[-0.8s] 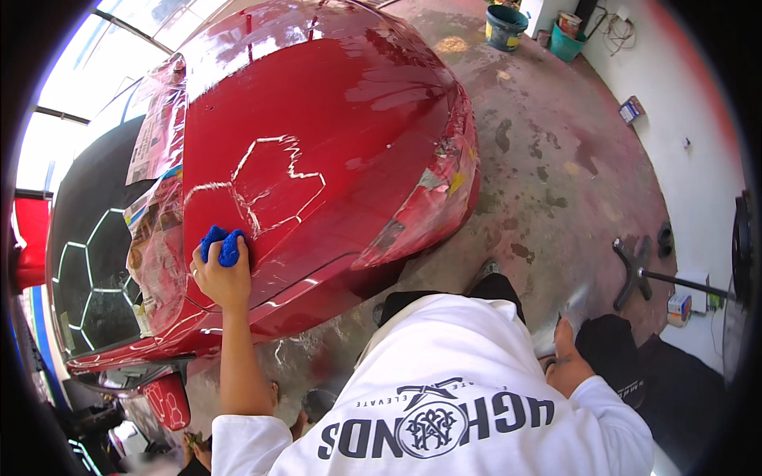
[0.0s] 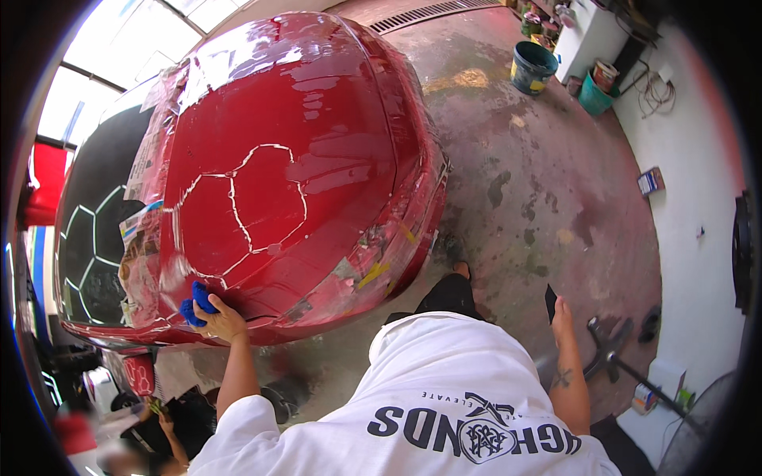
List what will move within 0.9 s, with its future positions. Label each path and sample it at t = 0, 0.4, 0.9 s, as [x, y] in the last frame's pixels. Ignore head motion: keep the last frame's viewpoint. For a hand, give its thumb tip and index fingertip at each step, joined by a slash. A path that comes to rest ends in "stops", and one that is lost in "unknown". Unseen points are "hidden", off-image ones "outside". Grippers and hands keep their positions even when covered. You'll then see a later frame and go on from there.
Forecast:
blue microfiber cloth: [198, 305] [308, 221] [380, 147]
small black sandpaper piece: [550, 302] [600, 265] [612, 232]
left hand: [214, 291]/[192, 300] [341, 222]/[318, 207] [402, 161]/[389, 143]
right hand: [562, 295]/[554, 295] [608, 254]/[605, 260] [616, 225]/[612, 233]

